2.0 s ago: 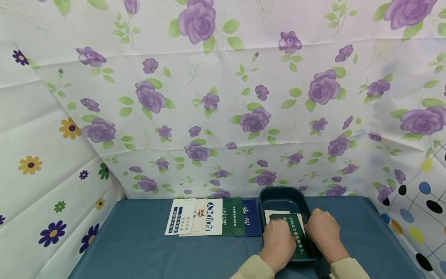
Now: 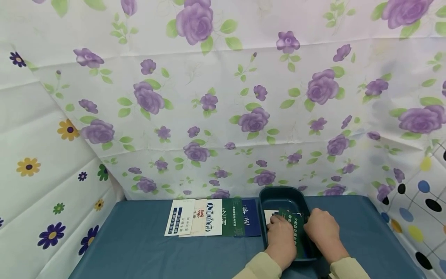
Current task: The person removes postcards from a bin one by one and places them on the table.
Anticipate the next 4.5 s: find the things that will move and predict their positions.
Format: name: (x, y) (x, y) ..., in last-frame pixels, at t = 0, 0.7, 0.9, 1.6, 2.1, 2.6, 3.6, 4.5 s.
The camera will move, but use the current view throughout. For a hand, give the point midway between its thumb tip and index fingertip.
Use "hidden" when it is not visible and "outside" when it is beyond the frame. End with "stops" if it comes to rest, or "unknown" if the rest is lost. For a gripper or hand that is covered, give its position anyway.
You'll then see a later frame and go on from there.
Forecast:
green postcard with two lines of white text: (293, 231) (293, 222) (289, 222) (278, 210) (257, 198) (231, 190) (193, 189) (167, 207)
left hand: (279, 227) (280, 220) (278, 221) (264, 210) (245, 198) (220, 190) (182, 191) (156, 209)

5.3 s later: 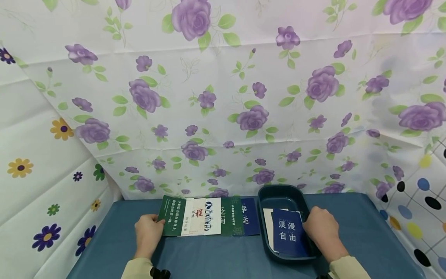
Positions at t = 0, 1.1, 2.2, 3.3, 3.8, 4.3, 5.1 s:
left hand: (160, 217) (159, 222) (220, 192) (280, 217) (285, 225) (285, 227) (282, 229)

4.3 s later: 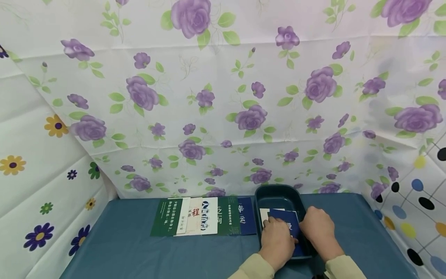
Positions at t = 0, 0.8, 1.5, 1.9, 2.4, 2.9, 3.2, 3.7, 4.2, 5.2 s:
blue postcard reading 浪漫自由: (286, 232) (287, 231) (289, 225) (289, 223) (288, 226) (281, 220) (274, 213) (254, 201) (230, 192) (180, 190)
left hand: (282, 226) (278, 229) (277, 222) (277, 224) (275, 226) (271, 217) (261, 210) (242, 200) (219, 192) (170, 192)

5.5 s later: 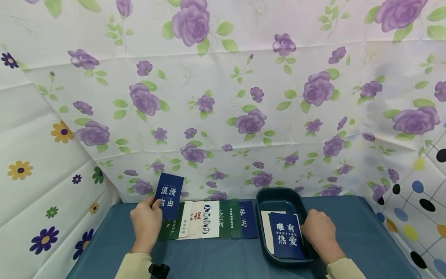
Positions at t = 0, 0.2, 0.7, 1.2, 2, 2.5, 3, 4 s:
blue postcard reading 浪漫自由: (168, 197) (161, 202) (156, 214) (156, 216) stops
left hand: (158, 197) (151, 201) (145, 212) (144, 215) (147, 219) (147, 222) (159, 200) (259, 204)

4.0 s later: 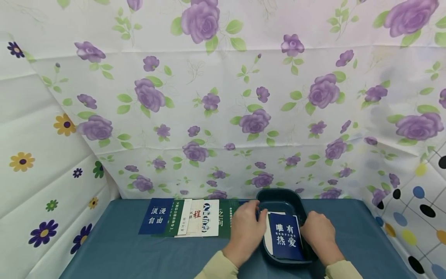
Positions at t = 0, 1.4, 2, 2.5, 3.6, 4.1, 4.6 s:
blue postcard reading 唯有热爱: (286, 236) (286, 236) (286, 236) (288, 235) (288, 227) (289, 226) (284, 221)
left hand: (260, 204) (282, 230) (282, 234) (281, 232) (275, 225) (275, 226) (273, 217)

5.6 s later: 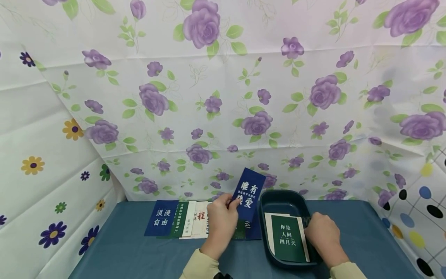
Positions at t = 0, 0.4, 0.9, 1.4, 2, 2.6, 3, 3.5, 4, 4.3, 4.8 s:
blue postcard reading 唯有热爱: (247, 195) (226, 190) (206, 189) (184, 191) (156, 197) (152, 213) (151, 215) (152, 217) (153, 217) (153, 217) (155, 212)
left hand: (236, 197) (216, 193) (196, 192) (174, 193) (146, 200) (141, 215) (140, 218) (140, 219) (141, 221) (142, 220) (159, 197)

